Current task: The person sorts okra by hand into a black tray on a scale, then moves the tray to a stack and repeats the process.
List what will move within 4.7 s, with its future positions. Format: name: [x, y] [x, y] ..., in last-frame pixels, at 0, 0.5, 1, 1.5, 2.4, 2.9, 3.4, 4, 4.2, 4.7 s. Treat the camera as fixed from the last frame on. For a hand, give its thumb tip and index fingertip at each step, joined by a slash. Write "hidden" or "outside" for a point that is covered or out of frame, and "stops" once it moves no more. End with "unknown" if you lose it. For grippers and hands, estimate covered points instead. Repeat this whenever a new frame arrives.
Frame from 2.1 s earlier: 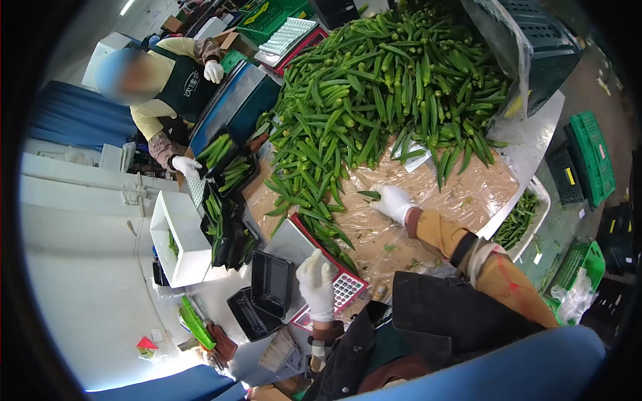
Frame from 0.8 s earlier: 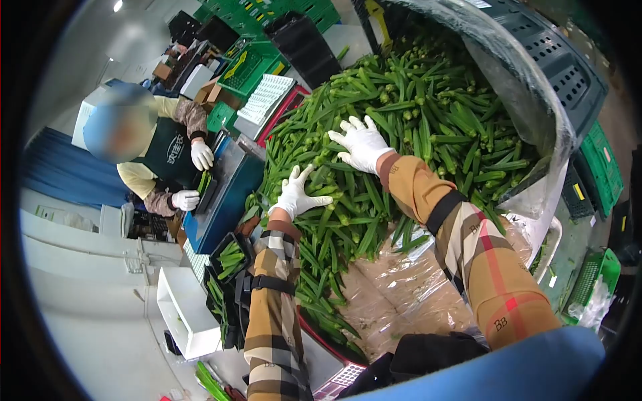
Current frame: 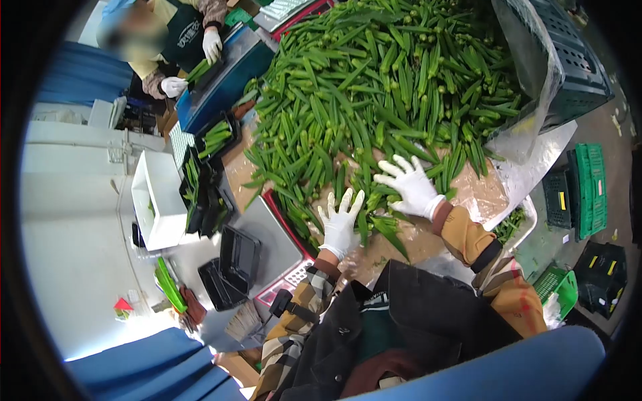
bunch of okra: hidden hidden hidden hidden [365, 259] [350, 265] [368, 260] [380, 239] [393, 225] [371, 236]
okra pod: [390, 236] [390, 236] [387, 235] [458, 236] hidden hidden hidden hidden hidden hidden
okra pod: hidden hidden hidden hidden hidden [362, 194] [506, 225] hidden hidden hidden
left hand: [362, 233]/[360, 193] [360, 271]/[353, 247] [338, 230]/[331, 215] [367, 211]/[359, 198] [354, 271]/[350, 259] [341, 286]/[333, 277] [362, 277]/[362, 263] [369, 255]/[367, 239] [382, 230]/[383, 217] [379, 245]/[384, 231]
right hand: [395, 205]/[379, 177] [449, 217]/[437, 194] [394, 253]/[392, 233] [449, 253]/[448, 243] [480, 236]/[481, 222] [370, 200]/[374, 192] [500, 235]/[500, 224] [441, 223]/[440, 211] [425, 219]/[426, 207] [451, 186]/[452, 177]

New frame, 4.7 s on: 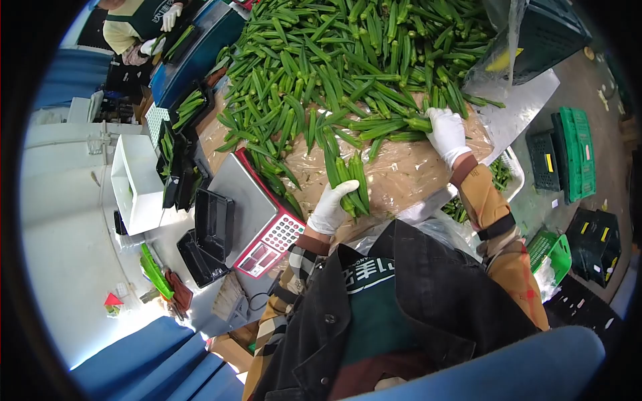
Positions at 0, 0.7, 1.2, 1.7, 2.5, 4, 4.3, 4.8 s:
black plastic tray: [214, 225] [214, 225] [214, 225] [214, 225] [211, 216] [230, 207] stops
bunch of okra: [348, 182] [285, 202] [212, 227] [215, 225] [214, 218] [233, 211] stops
okra pod: hidden hidden hidden hidden hidden [435, 120] [439, 113] [230, 196]
left hand: [356, 184]/[361, 172] [282, 218]/[273, 198] [194, 246]/[191, 228] [198, 280]/[197, 274] [214, 242]/[214, 237] [228, 237]/[226, 226] [228, 236]/[227, 229] [234, 235]/[232, 226]
right hand: [429, 125]/[429, 116] [284, 231]/[280, 214] [202, 242]/[204, 235] [357, 194]/[352, 193] [347, 196]/[347, 194] [439, 123]/[442, 125] [438, 114]/[445, 117] [246, 193]/[239, 182]

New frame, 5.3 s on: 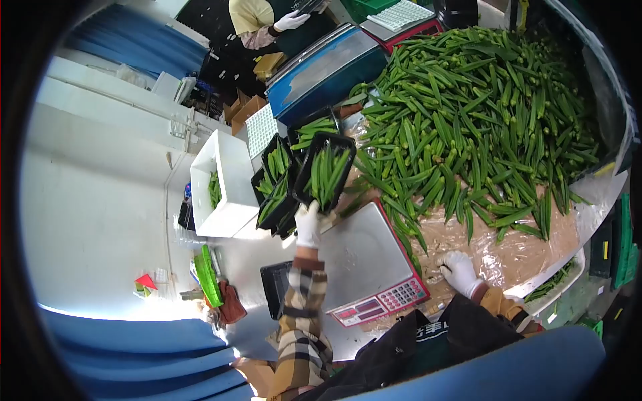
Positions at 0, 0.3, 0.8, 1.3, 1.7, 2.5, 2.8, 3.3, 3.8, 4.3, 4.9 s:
black plastic tray: [325, 171] [313, 129] [319, 125] [319, 125] hidden hidden hidden hidden hidden hidden hidden
black plastic tray: [277, 289] [277, 289] [277, 289] [289, 291] [293, 292] [354, 268] stops
bunch of okra: [327, 172] [313, 128] [318, 126] [318, 126] hidden hidden hidden hidden hidden hidden hidden
okra pod: hidden hidden hidden hidden [470, 153] [576, 260] hidden hidden hidden hidden hidden
left hand: [316, 201]/[320, 197] [295, 147]/[295, 148] [277, 190]/[265, 181] [296, 296]/[299, 297] [274, 302]/[275, 298] [363, 300]/[362, 290] [374, 301]/[369, 286] [386, 311]/[385, 300] [475, 282]/[478, 256] [453, 261]/[452, 243] [452, 260]/[452, 246]
right hand: [440, 268]/[441, 264] [441, 269]/[439, 264] [440, 270]/[440, 263] [465, 168]/[471, 164] [465, 165]/[474, 156] [569, 266]/[578, 251] [537, 226]/[539, 217] [520, 194]/[526, 192] [522, 269]/[515, 274] [525, 211]/[531, 204] [563, 226]/[553, 230]

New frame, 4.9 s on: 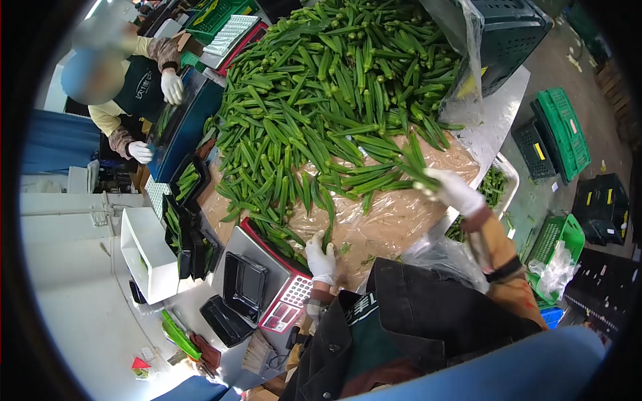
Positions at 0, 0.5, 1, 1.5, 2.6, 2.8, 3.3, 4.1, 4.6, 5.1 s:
bunch of okra: hidden hidden hidden hidden hidden hidden hidden [351, 238] [335, 232] [370, 190]
okra pod: hidden hidden [351, 218] [418, 215] hidden hidden hidden hidden hidden hidden
okra pod: hidden hidden hidden hidden [340, 185] [340, 185] [384, 164] hidden hidden hidden
left hand: [329, 246]/[321, 234] [365, 195]/[365, 186] [363, 252]/[365, 241] [306, 224]/[301, 219] [316, 218]/[310, 211] [337, 207]/[323, 207] [332, 219]/[323, 214] [351, 254]/[340, 242] [352, 243]/[337, 234] [375, 204]/[360, 192]
right hand: [428, 170]/[418, 178] [420, 177]/[415, 157] [381, 218]/[375, 205] [451, 214]/[447, 212] [372, 166]/[369, 158] [353, 174]/[354, 165] [392, 177]/[386, 162] [395, 203]/[390, 188] [423, 159]/[427, 144] [411, 165]/[416, 152]

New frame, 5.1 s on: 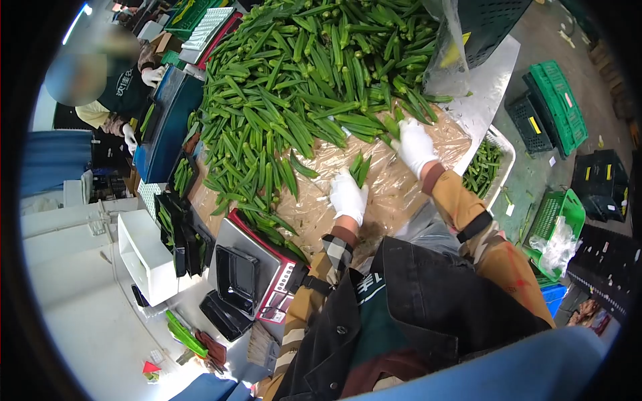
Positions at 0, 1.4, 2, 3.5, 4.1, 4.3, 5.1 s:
black plastic tray: [238, 280] [238, 280] [238, 280] [238, 280] [221, 262] [199, 223] [198, 194]
bunch of okra: [358, 170] [324, 215] [242, 275] [241, 276] [225, 261] [200, 222] [197, 194]
left hand: [362, 184]/[346, 172] [309, 228]/[310, 214] [212, 284]/[213, 273] [248, 346]/[246, 341] [231, 296]/[230, 288] [207, 258]/[205, 252] [191, 252]/[185, 245]
right hand: [398, 141]/[402, 127] [321, 228]/[312, 212] [235, 290]/[240, 275] [372, 214]/[369, 210] [375, 212]/[372, 211] [376, 212]/[373, 212] [376, 212]/[372, 216]

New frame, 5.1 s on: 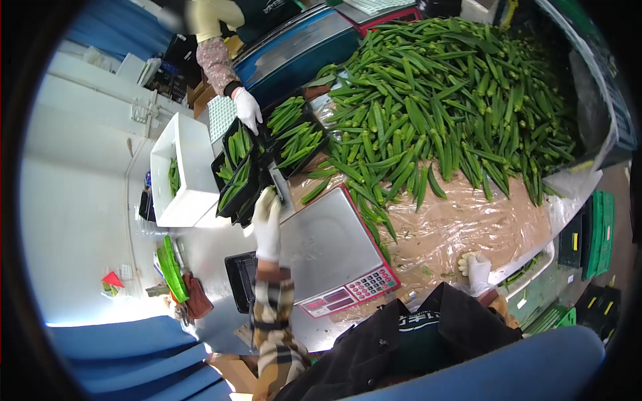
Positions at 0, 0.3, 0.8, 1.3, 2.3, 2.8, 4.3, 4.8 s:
black plastic tray: [244, 281] [254, 280] [255, 278] [299, 265] stops
left hand: [276, 202]/[268, 189] [262, 292]/[260, 289] [233, 299]/[235, 297] [322, 258]/[309, 237] [473, 215]/[466, 188] [457, 246]/[447, 215] [456, 273]/[462, 247] [413, 279]/[414, 266]
right hand: [469, 255]/[464, 257] [469, 254]/[464, 257] [467, 256]/[463, 257] [466, 200]/[468, 187] [473, 200]/[469, 184] [511, 225]/[514, 201] [552, 260]/[556, 254] [487, 265]/[486, 247]

